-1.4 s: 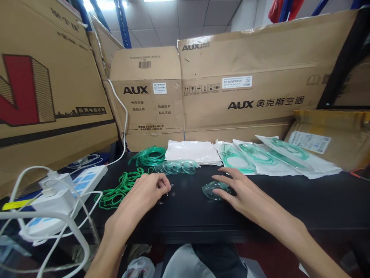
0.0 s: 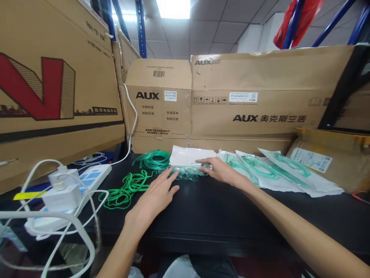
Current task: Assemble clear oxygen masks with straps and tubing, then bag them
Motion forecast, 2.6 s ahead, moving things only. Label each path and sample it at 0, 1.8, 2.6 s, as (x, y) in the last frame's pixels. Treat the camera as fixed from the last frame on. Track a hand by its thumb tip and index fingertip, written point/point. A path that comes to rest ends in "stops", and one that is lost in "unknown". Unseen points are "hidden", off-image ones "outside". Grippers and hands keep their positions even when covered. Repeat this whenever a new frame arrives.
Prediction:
bagged oxygen mask with green tubing: (298, 171) (293, 170) (221, 180)
left hand: (177, 186)/(178, 171) (192, 185)/(195, 175) (199, 168)/(206, 168)
right hand: (200, 169)/(195, 161) (308, 171)/(309, 173) (243, 218)/(223, 202)

